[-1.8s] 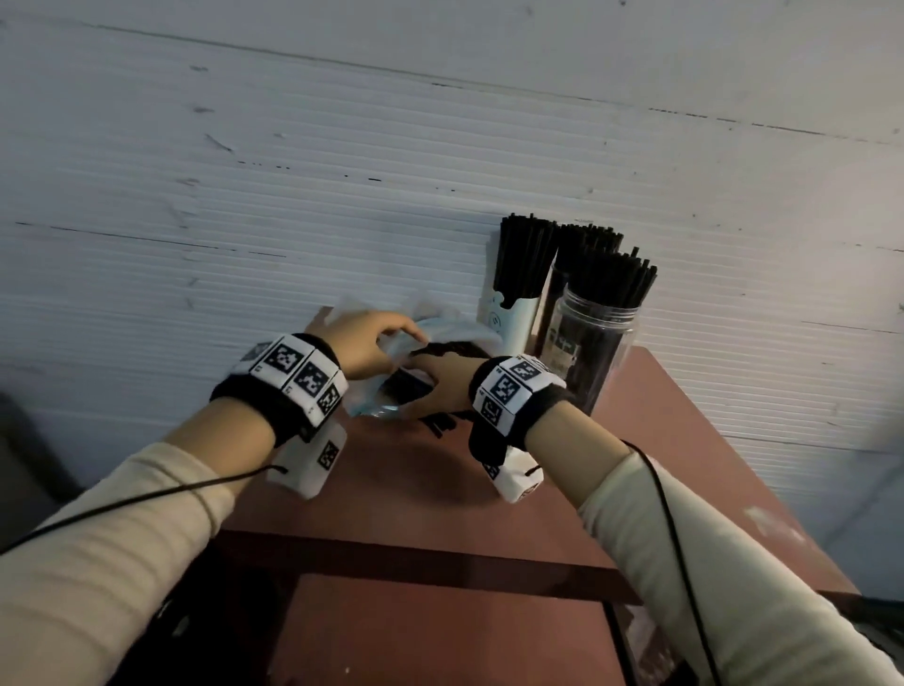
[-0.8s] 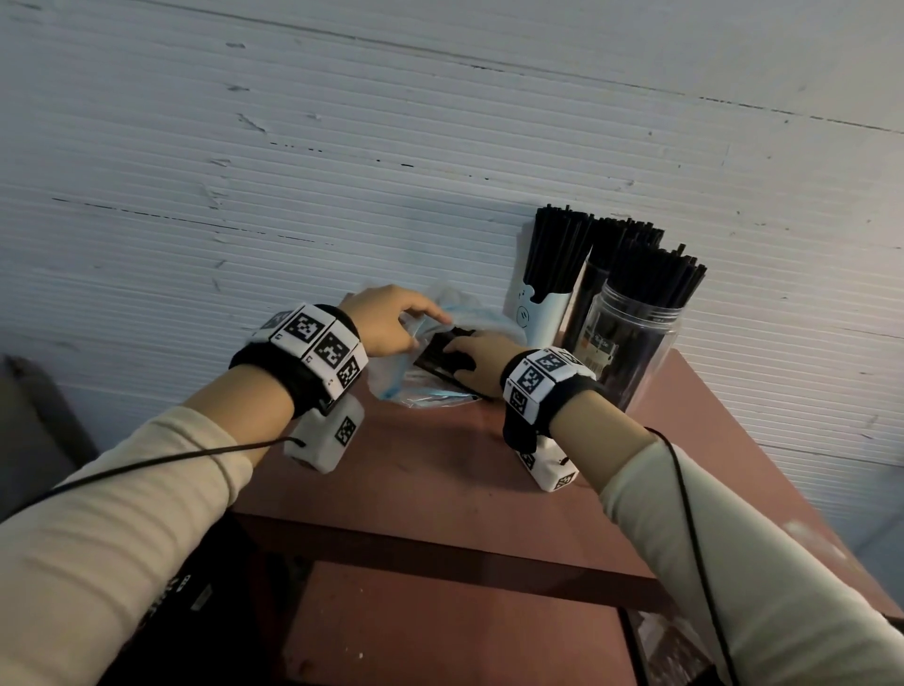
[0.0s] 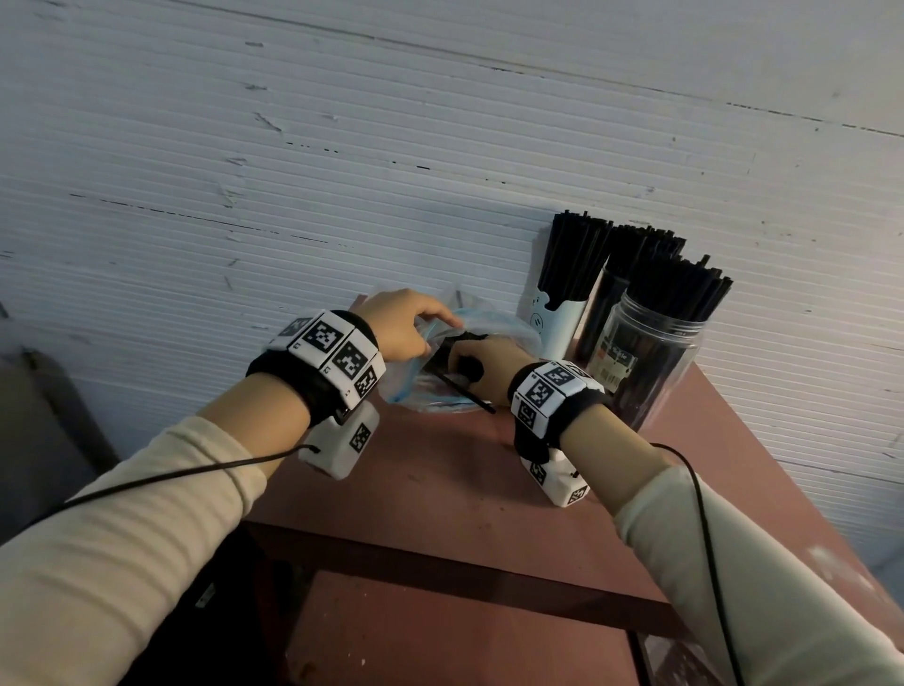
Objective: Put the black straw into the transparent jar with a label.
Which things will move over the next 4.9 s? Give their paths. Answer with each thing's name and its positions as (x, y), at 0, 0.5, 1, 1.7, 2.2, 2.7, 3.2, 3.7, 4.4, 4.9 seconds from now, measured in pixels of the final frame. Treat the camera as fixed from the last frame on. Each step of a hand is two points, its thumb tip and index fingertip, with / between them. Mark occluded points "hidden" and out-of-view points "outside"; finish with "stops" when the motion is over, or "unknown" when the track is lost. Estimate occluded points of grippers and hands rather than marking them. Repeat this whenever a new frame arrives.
transparent jar with label: (644, 356) (644, 356) (644, 356) (644, 356) (644, 356) (644, 356) (644, 356) (644, 356) (633, 376) (631, 374)
bundle of black straws: (459, 365) (476, 361) (556, 404) (644, 357) (624, 376) (611, 387) (625, 367) (773, 292) (750, 200) (712, 237)
left hand: (433, 349)/(466, 321) (417, 352)/(464, 327) (531, 427)/(561, 363) (704, 375)/(667, 403) (662, 393)/(670, 384) (653, 408)/(634, 414) (668, 389)/(633, 420) (752, 405)/(686, 315) (675, 352)/(645, 298) (672, 347)/(648, 296)
right hand: (457, 377)/(452, 367) (500, 373)/(474, 357) (580, 428)/(543, 405) (739, 276)/(745, 208) (623, 323)/(627, 265) (625, 328)/(627, 316) (649, 341)/(710, 250) (712, 286)/(717, 289) (717, 190)/(730, 207) (712, 209)/(787, 125)

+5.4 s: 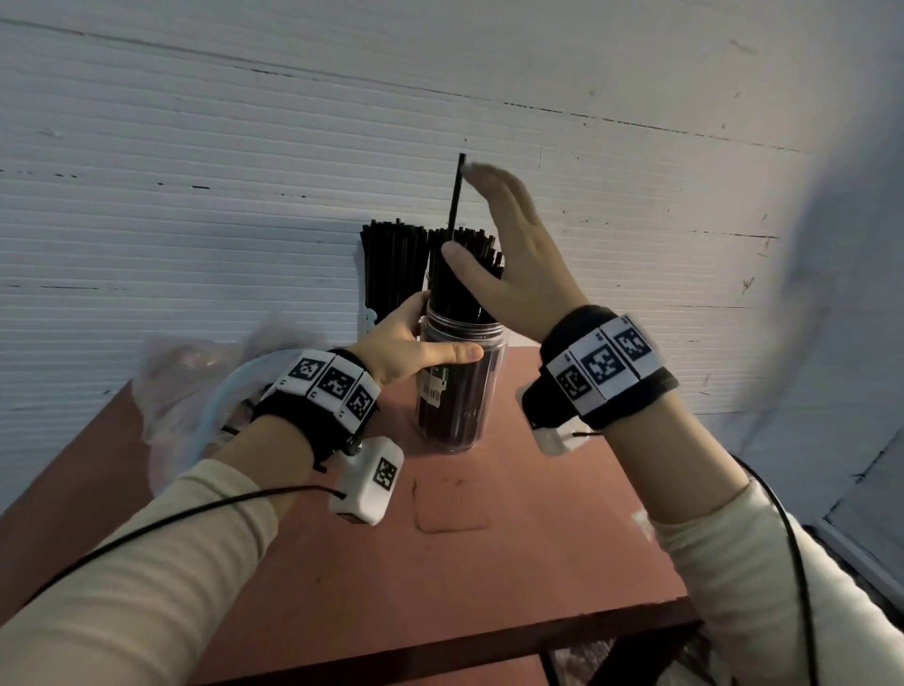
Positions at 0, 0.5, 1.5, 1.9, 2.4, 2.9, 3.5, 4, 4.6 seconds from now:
clear plastic zip bag: (208, 396) (208, 396) (208, 396) (208, 396) (208, 396) (208, 396) (251, 418) (228, 421) (219, 410)
transparent jar with label: (458, 383) (457, 386) (461, 390) (448, 393) (444, 394) (439, 392) (427, 383) stops
bundle of black straws: hidden hidden hidden hidden hidden hidden (308, 410) (277, 397) (278, 409)
left hand: (483, 350)/(460, 303) (489, 348)/(460, 299) (490, 352)/(456, 301) (476, 353)/(437, 306) (470, 352)/(432, 307) (472, 352)/(434, 310) (278, 381)/(297, 356) (210, 378)/(256, 359) (193, 374)/(250, 345)
right hand: (450, 237)/(465, 170) (463, 244)/(453, 219) (460, 228)/(458, 218) (477, 224)/(479, 201) (443, 247)/(440, 211) (427, 270)/(409, 241) (327, 340)/(321, 349) (279, 418)/(294, 367) (277, 415)/(264, 399)

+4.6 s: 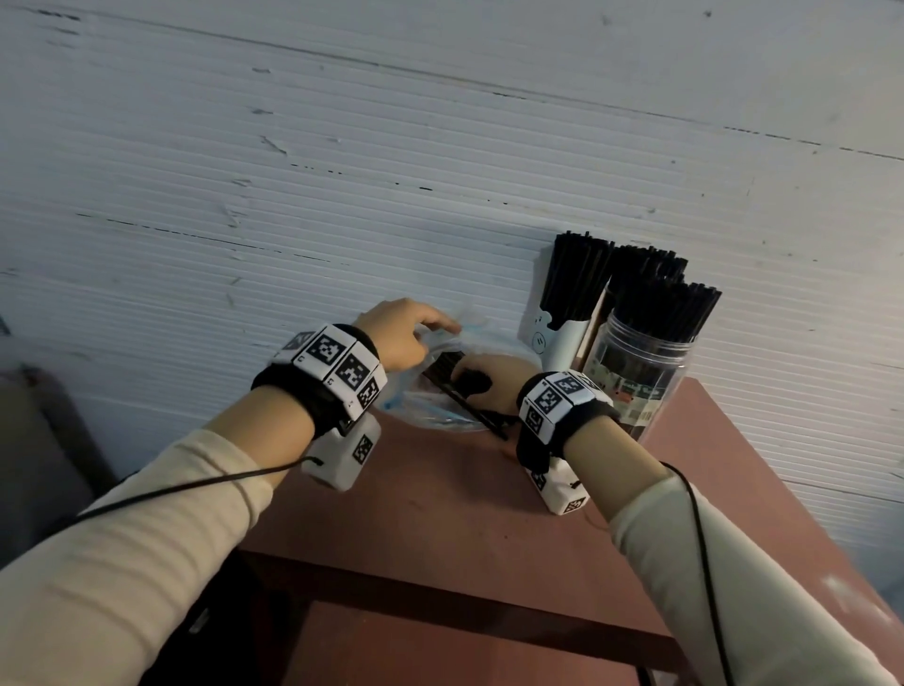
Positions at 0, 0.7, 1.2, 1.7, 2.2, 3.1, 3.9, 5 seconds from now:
clear plastic zip bag: (445, 375) (446, 376) (433, 349) stops
transparent jar with label: (633, 376) (633, 376) (633, 376) (633, 376) (633, 376) (633, 376) (644, 398) (635, 400)
bundle of black straws: (466, 385) (468, 385) (554, 408) (620, 397) (611, 337) (612, 416) (824, 238) (727, 249)
left hand: (419, 341)/(463, 326) (423, 355)/(459, 326) (541, 445)/(560, 380) (594, 398)/(591, 389) (643, 347)/(636, 368) (666, 436)/(635, 475) (724, 359)/(618, 247) (702, 362)/(670, 301)
right hand: (463, 390)/(451, 374) (492, 393)/(470, 383) (567, 434)/(542, 421) (615, 415)/(593, 371) (658, 294)/(670, 213) (608, 356)/(632, 271) (784, 198)/(789, 212) (678, 240)/(705, 258)

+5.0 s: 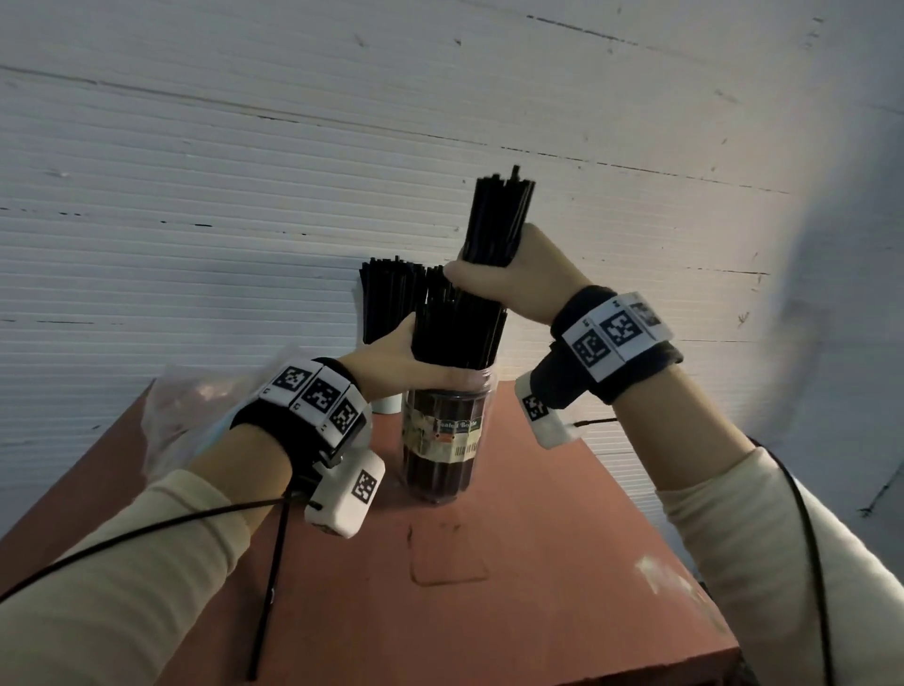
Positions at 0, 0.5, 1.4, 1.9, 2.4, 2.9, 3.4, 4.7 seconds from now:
clear plastic zip bag: (205, 407) (205, 407) (205, 407) (205, 407) (205, 407) (251, 457) (256, 456) (225, 450)
transparent jar with label: (444, 433) (443, 438) (444, 438) (442, 446) (439, 447) (416, 450) stops
bundle of black straws: (484, 269) (473, 297) (454, 339) hidden hidden hidden hidden hidden
bundle of black straws: hidden hidden hidden hidden hidden (291, 472) (291, 472) (254, 454)
single black straw: (271, 587) (271, 587) (271, 587) (271, 587) (271, 587) (271, 587) (298, 578) hidden
left hand: (488, 385)/(467, 321) (476, 397)/(437, 330) (469, 389)/(430, 338) (472, 390)/(434, 340) (471, 394)/(429, 338) (277, 398)/(280, 370) (211, 471)/(254, 429) (199, 438)/(246, 402)
right hand: (446, 263)/(473, 279) (458, 244)/(507, 161) (460, 295)/(448, 269) (444, 340)/(444, 296) (437, 339)/(436, 297) (304, 439)/(300, 420) (261, 605)/(283, 575) (257, 491)/(260, 459)

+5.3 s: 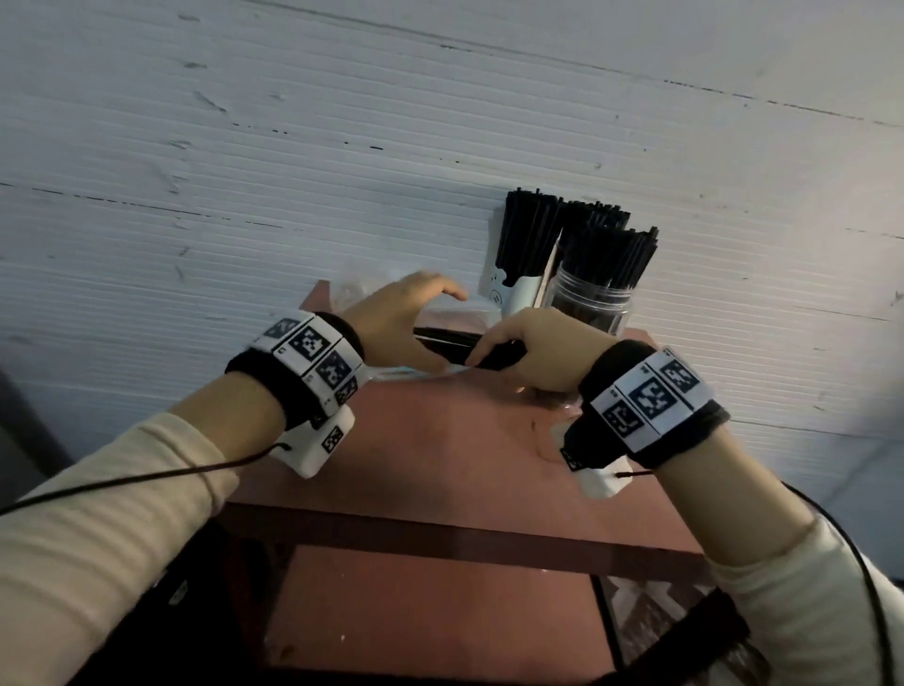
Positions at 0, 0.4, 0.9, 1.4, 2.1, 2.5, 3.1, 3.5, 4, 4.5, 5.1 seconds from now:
transparent jar with label: (585, 314) (585, 314) (585, 314) (587, 327) (590, 341) stops
bundle of black straws: (469, 348) (534, 313) (525, 341) (628, 305) (711, 162) (691, 169) (685, 172) (672, 190) (661, 194) (641, 217) (613, 262)
left hand: (448, 358)/(464, 292) (572, 317)/(533, 366) (575, 345)/(544, 385) (663, 408)/(623, 370) (644, 283)/(599, 234) (636, 288)/(607, 256) (618, 282)/(610, 258) (613, 299)/(594, 256) (608, 314)/(589, 263) (606, 313)/(590, 264) (613, 309)/(589, 267)
right hand: (510, 371)/(468, 360) (558, 255)/(549, 220) (531, 287)/(558, 213) (579, 291)/(590, 317) (678, 138)/(679, 182) (658, 148)/(664, 183) (645, 159)/(656, 199) (626, 188)/(638, 219) (667, 156)/(731, 86) (645, 169)/(650, 136) (606, 251)/(603, 226)

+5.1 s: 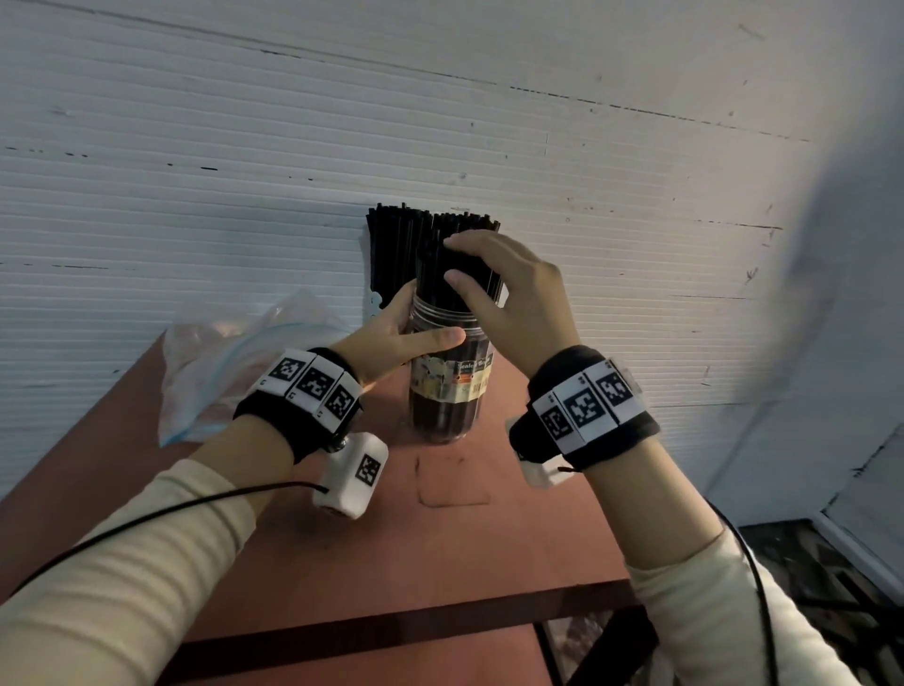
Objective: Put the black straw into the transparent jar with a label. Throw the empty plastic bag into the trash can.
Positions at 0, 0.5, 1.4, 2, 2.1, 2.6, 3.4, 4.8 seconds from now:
clear plastic zip bag: (237, 356) (237, 356) (237, 356) (237, 356) (237, 356) (237, 356) (281, 386) (358, 305)
transparent jar with label: (452, 372) (455, 384) (454, 368) (528, 308) (525, 303) (517, 298) (510, 293) (510, 293)
left hand: (471, 332)/(453, 285) (471, 331)/(459, 298) (439, 324)/(436, 290) (426, 278)/(363, 246) (425, 284)/(371, 255) (422, 279)/(362, 253) (269, 362)/(295, 337) (267, 326)/(253, 252)
right hand: (454, 270)/(450, 242) (453, 284)/(465, 238) (446, 320)/(462, 282) (520, 277)/(549, 261) (518, 274)/(548, 261) (529, 267)/(570, 266) (335, 395)/(340, 393) (424, 336)/(392, 247)

